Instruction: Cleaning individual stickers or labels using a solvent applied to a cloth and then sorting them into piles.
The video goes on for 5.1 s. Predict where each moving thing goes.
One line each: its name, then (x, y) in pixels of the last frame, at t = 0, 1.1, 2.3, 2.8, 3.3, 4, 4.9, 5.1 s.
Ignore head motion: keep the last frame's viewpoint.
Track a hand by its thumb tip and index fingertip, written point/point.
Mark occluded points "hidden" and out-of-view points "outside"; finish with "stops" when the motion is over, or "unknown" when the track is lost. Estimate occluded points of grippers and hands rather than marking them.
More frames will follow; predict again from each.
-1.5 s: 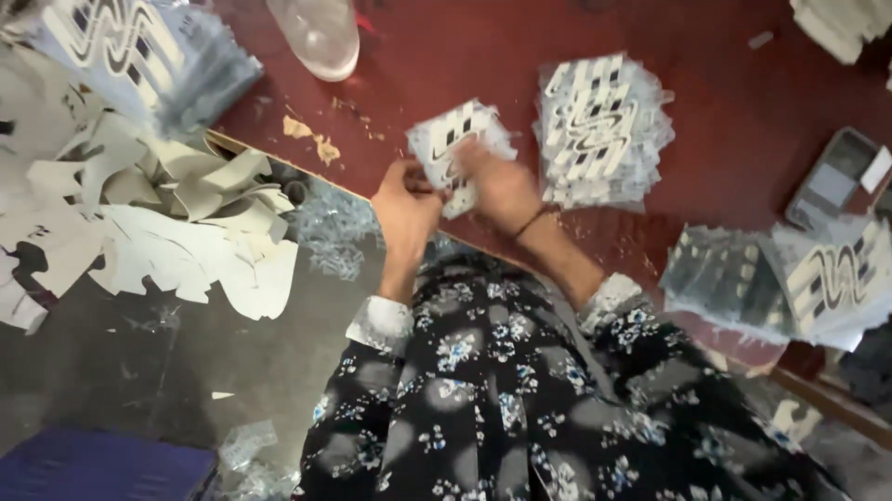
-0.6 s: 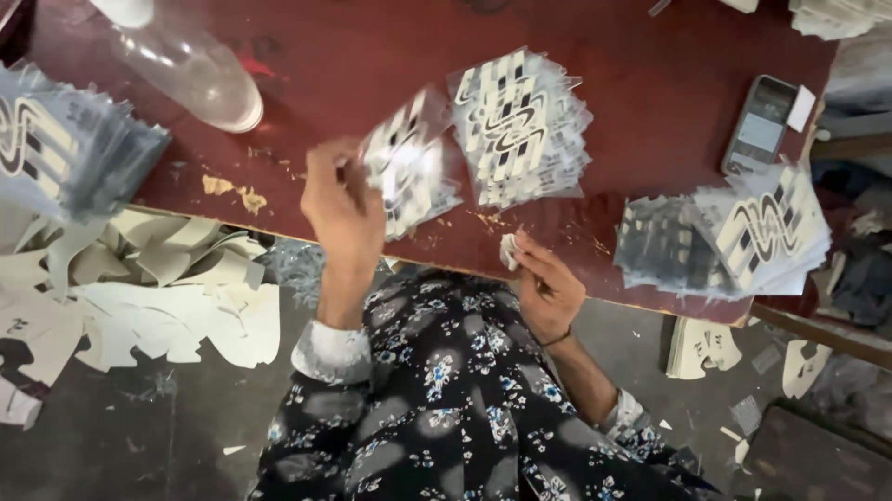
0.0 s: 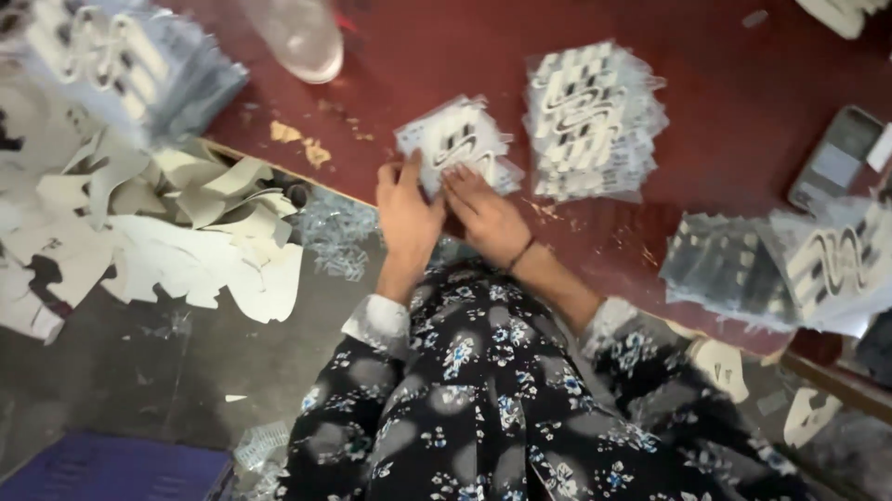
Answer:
small white cloth: (452, 175) hidden hidden hidden (499, 243) hidden (516, 251) (507, 244)
clear sticker with black-and-white S logo: (457, 149) (457, 149) (457, 149) (465, 148) (505, 82) (570, 92) hidden hidden
clear sticker with black-and-white S logo: hidden hidden hidden hidden hidden (440, 156) (526, 96) (577, 104)
left hand: (446, 193)/(413, 154) (429, 156)/(423, 142) (438, 202)/(422, 185) (449, 179)/(432, 156) (477, 116)/(478, 109) (435, 206)/(415, 184) (471, 137)/(471, 126) (527, 148)/(513, 132)
right hand: (469, 198)/(457, 177) (485, 248)/(467, 227) (450, 149)/(428, 127) (507, 194)/(482, 169) (518, 255)/(510, 245) (470, 146)/(460, 121) (541, 266)/(525, 245) (533, 259)/(518, 241)

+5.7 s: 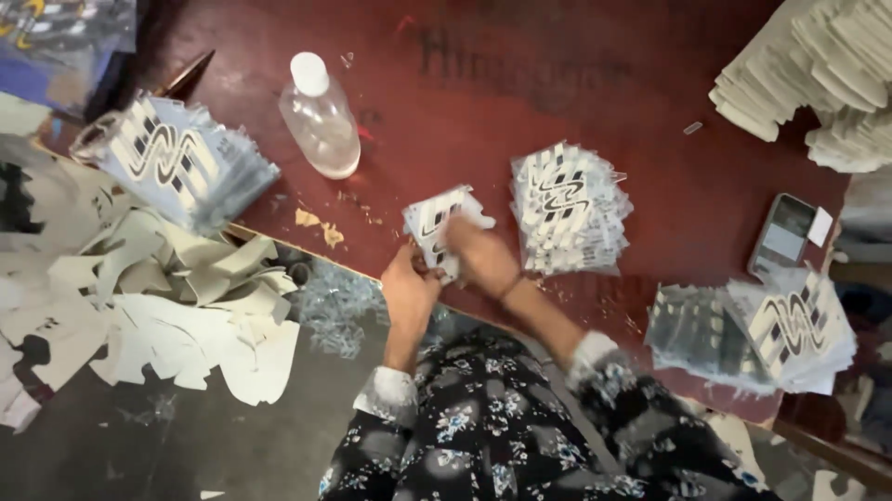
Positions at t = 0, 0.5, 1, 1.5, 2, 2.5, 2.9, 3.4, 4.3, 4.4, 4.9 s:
small white cloth: (477, 237) (460, 187) (456, 248) (510, 306) (482, 253) (459, 207) (438, 229) (463, 239) (570, 311) (566, 314) (491, 273)
clear sticker with black-and-white S logo: (440, 232) (440, 232) (440, 232) (555, 165) (568, 193) (568, 193) (568, 193) (568, 193) (568, 193) (568, 193) hidden
clear sticker with black-and-white S logo: hidden hidden hidden (441, 227) (441, 227) (441, 227) (441, 227) (441, 227) (477, 188) (534, 169) (571, 187)
left hand: (435, 267)/(419, 245) (432, 259)/(415, 244) (425, 266)/(420, 256) (513, 216)/(508, 212) (430, 260)/(419, 249) (429, 257)/(415, 248) (430, 263)/(418, 257) (415, 246)/(411, 247) (459, 203)/(452, 194) (511, 190)/(499, 176) (439, 265)/(428, 246)
right hand: (462, 250)/(448, 228) (444, 227)/(430, 207) (476, 271)/(456, 250) (533, 326)/(516, 302) (458, 244)/(441, 224) (466, 233)/(452, 217) (465, 254)/(444, 232) (479, 246)/(463, 233) (564, 317)/(581, 297) (559, 322)/(583, 301) (501, 277)/(505, 262)

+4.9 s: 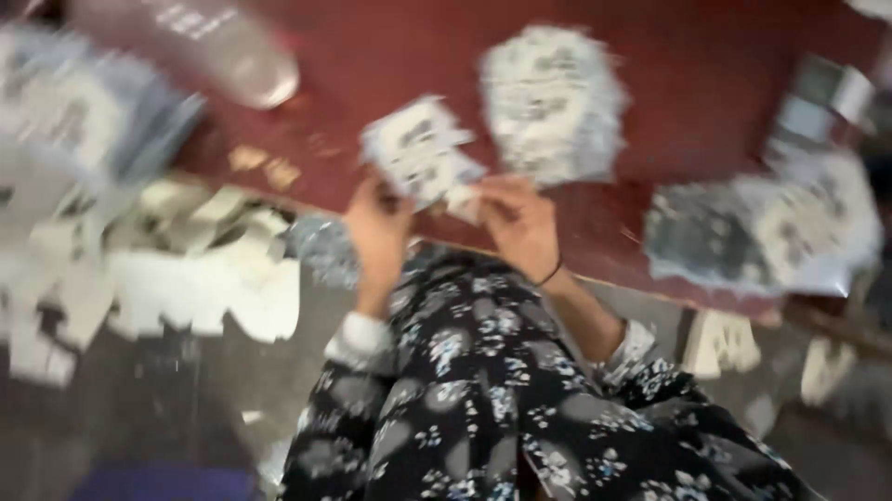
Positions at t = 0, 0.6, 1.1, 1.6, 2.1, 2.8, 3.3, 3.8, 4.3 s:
small white cloth: (464, 203) (444, 185) (429, 171) (444, 222) (511, 223) (435, 176) (450, 194) (465, 213) (481, 233)
clear sticker with black-and-white S logo: (420, 153) (420, 153) (420, 153) (425, 153) (413, 145) (551, 102) stops
clear sticker with black-and-white S logo: hidden hidden hidden hidden hidden (397, 144) (397, 144) (397, 144) (414, 162)
left hand: (409, 201)/(394, 180) (404, 194)/(383, 181) (395, 187)/(385, 180) (393, 155)/(374, 146) (363, 143)/(358, 137) (417, 200)/(379, 163) (429, 194)/(399, 172) (404, 181)/(399, 181) (377, 150)/(372, 147)
right hand: (476, 206)/(478, 188) (409, 153)/(387, 133) (448, 202)/(426, 178) (471, 244)/(445, 228) (533, 237)/(523, 225) (464, 192)/(449, 169) (411, 128)/(394, 90) (442, 211)/(426, 176) (506, 252)/(486, 234)

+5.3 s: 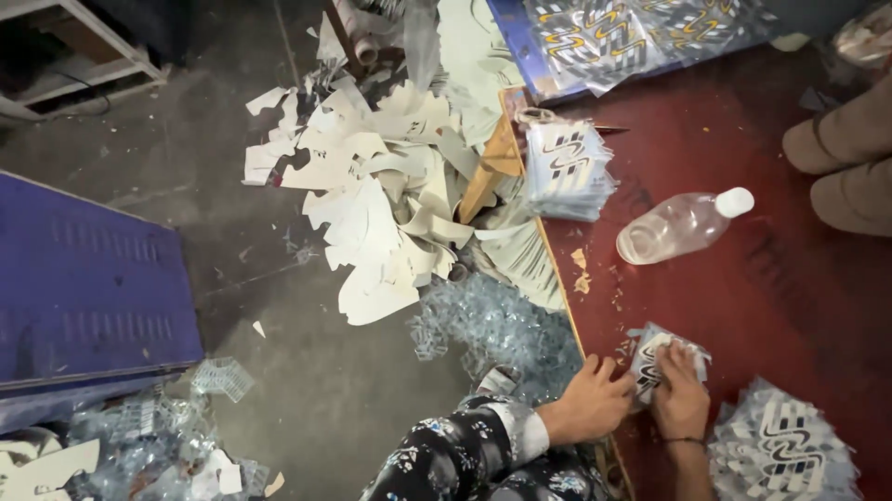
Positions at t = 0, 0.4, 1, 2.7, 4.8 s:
clear sticker with black-and-white S logo: (658, 363) (658, 363) (658, 363) (658, 363) (682, 360)
left hand: (618, 413)/(616, 401) (619, 414)/(618, 401) (617, 413)/(618, 398) (630, 415)/(623, 406) (646, 343)/(651, 337)
right hand: (656, 390)/(655, 355) (650, 393)/(648, 361) (652, 405)/(654, 372) (639, 411)/(639, 396) (668, 436)/(677, 416)

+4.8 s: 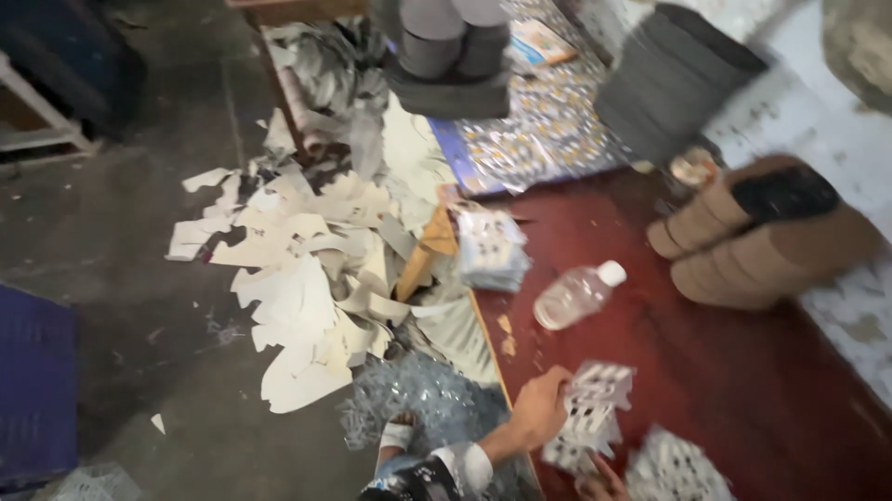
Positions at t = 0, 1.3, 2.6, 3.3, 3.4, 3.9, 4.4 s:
small white cloth: hidden hidden (581, 433) (590, 399) hidden hidden hidden
clear sticker with black-and-white S logo: (595, 401) (689, 487) stops
left hand: (565, 385)/(568, 379) (546, 478)/(548, 452) (554, 480)/(550, 458) (556, 484)/(548, 467) (557, 484)/(548, 465) (549, 482)/(545, 454) (541, 481)/(544, 450)
right hand: (595, 490)/(601, 468) (563, 463)/(557, 429) (578, 459)/(577, 431) (587, 428)/(579, 400) (581, 452)/(570, 418) (574, 466)/(558, 432) (568, 463)/(553, 433)

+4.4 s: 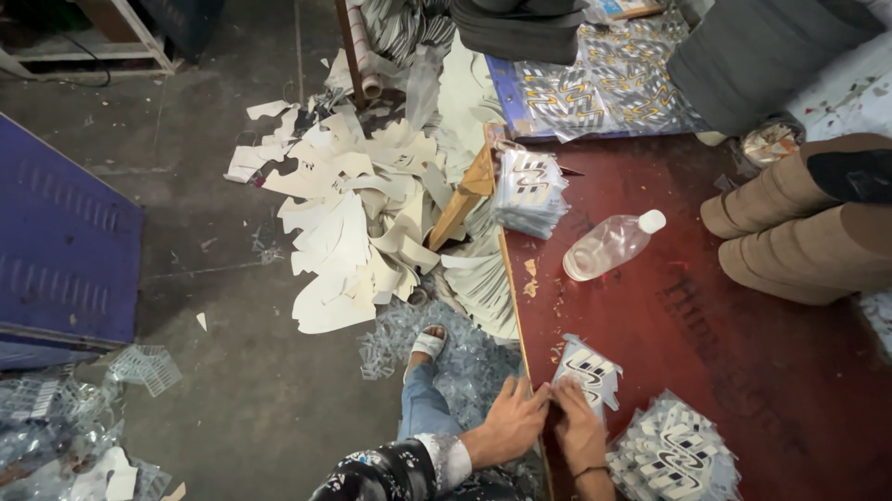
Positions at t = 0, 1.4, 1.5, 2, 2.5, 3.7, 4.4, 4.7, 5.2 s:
small white cloth: hidden hidden hidden hidden hidden (595, 479) (610, 489) (609, 433) (566, 358)
clear sticker with black-and-white S logo: (587, 376) (587, 376) (587, 376) (587, 376) (587, 376) (582, 394) (688, 448) (682, 457) (682, 457)
left hand: (536, 424)/(545, 397) (530, 431)/(543, 400) (531, 430)/(544, 402) (530, 427)/(545, 398) (536, 438)/(543, 414) (577, 379)/(581, 356) (692, 405)/(693, 388) (546, 430)/(564, 403) (542, 440)/(547, 419)
right hand: (566, 416)/(556, 386) (564, 417)/(555, 393) (564, 419)/(555, 396) (564, 423)/(553, 398) (572, 414)/(563, 388) outside/(598, 479) outside/(607, 497) (610, 456)/(615, 435) (547, 406)/(557, 371)

